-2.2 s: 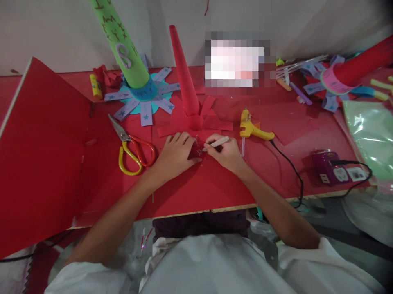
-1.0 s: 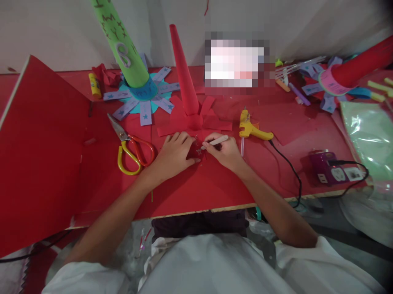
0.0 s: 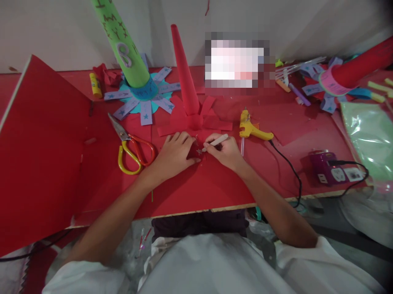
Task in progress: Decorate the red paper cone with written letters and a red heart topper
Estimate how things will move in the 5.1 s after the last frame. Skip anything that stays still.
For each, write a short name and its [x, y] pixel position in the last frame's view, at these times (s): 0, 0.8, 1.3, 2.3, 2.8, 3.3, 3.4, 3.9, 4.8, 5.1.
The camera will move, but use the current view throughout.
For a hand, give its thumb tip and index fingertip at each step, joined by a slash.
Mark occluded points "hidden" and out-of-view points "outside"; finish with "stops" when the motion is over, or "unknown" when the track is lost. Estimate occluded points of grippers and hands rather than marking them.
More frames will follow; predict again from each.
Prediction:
white marker pen: [216, 142] [215, 143] [215, 143] [216, 142] [216, 142] [217, 142] [217, 141] [216, 143] [232, 139] [216, 115]
left hand: [198, 159]/[195, 143] [198, 158]/[195, 145] [197, 159]/[194, 144] [198, 159]/[196, 144] [198, 159]/[195, 144] [197, 159]/[195, 144] [197, 159]/[195, 144] [197, 159]/[196, 144] [181, 133]/[181, 120] [191, 142]/[178, 106]
right hand: [203, 144]/[205, 147] [202, 145]/[204, 148] [203, 145]/[205, 149] [204, 145]/[206, 148] [204, 145]/[205, 148] [204, 143]/[206, 147] [204, 143]/[206, 147] [204, 144]/[205, 147] [220, 132]/[214, 131] [200, 122]/[202, 108]

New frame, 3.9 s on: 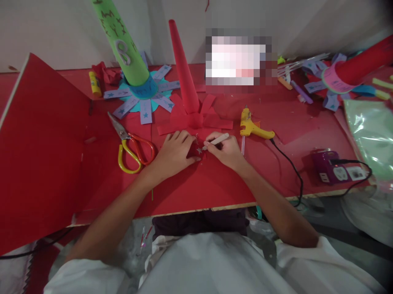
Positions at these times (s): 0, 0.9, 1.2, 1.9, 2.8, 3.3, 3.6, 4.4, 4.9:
white marker pen: [217, 141] [232, 137] [216, 114] [218, 114] [230, 113] [228, 135] [230, 142] [217, 135] [216, 132]
red paper cone with red base strips: [189, 90] [188, 91] [190, 91] [201, 99] [200, 108] stops
left hand: [198, 158]/[196, 143] [181, 132]/[181, 119] [191, 140]/[178, 105] [182, 140]/[189, 120] [184, 138]/[191, 138] [185, 146]/[194, 143] [186, 143]/[194, 140] stops
right hand: [204, 142]/[205, 146] [220, 130]/[214, 130] [200, 120]/[202, 106] [199, 122]/[206, 103] [216, 117]/[215, 99] [220, 131]/[210, 125] [220, 133]/[214, 140] [205, 135]/[208, 136] [205, 131]/[209, 135]

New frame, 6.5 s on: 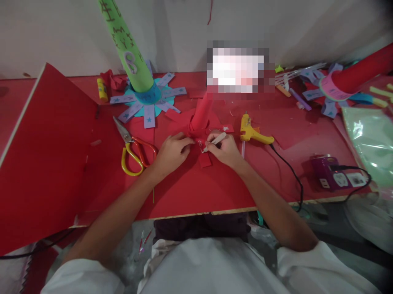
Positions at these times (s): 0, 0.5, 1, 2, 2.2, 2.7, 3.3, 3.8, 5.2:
white marker pen: [215, 142] [218, 142] [218, 141] [219, 152] stops
left hand: [186, 145]/[195, 145] [185, 146]/[195, 144] [186, 145]/[195, 144] [190, 155]/[201, 159] stops
right hand: [205, 142]/[209, 147] [207, 144]/[211, 148] [207, 142]/[211, 148] [206, 152]/[210, 156] [208, 151]/[212, 155] [209, 154]/[214, 158] [208, 151]/[212, 155] [210, 153]/[215, 158] [212, 150]/[214, 155]

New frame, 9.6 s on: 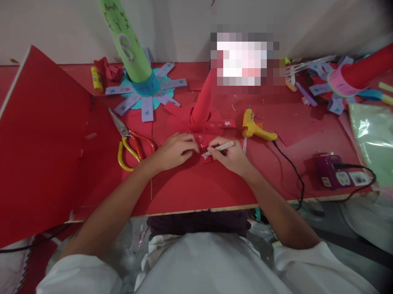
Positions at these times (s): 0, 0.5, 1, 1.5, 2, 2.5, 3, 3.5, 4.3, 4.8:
right hand: [207, 148]/[208, 153] [208, 147]/[209, 153] [208, 146]/[210, 153] [211, 145]/[213, 152] [213, 144]/[214, 150] [213, 145]/[214, 151] [212, 144]/[214, 151] [214, 143]/[215, 149] [209, 144]/[212, 151] [209, 144]/[211, 150]

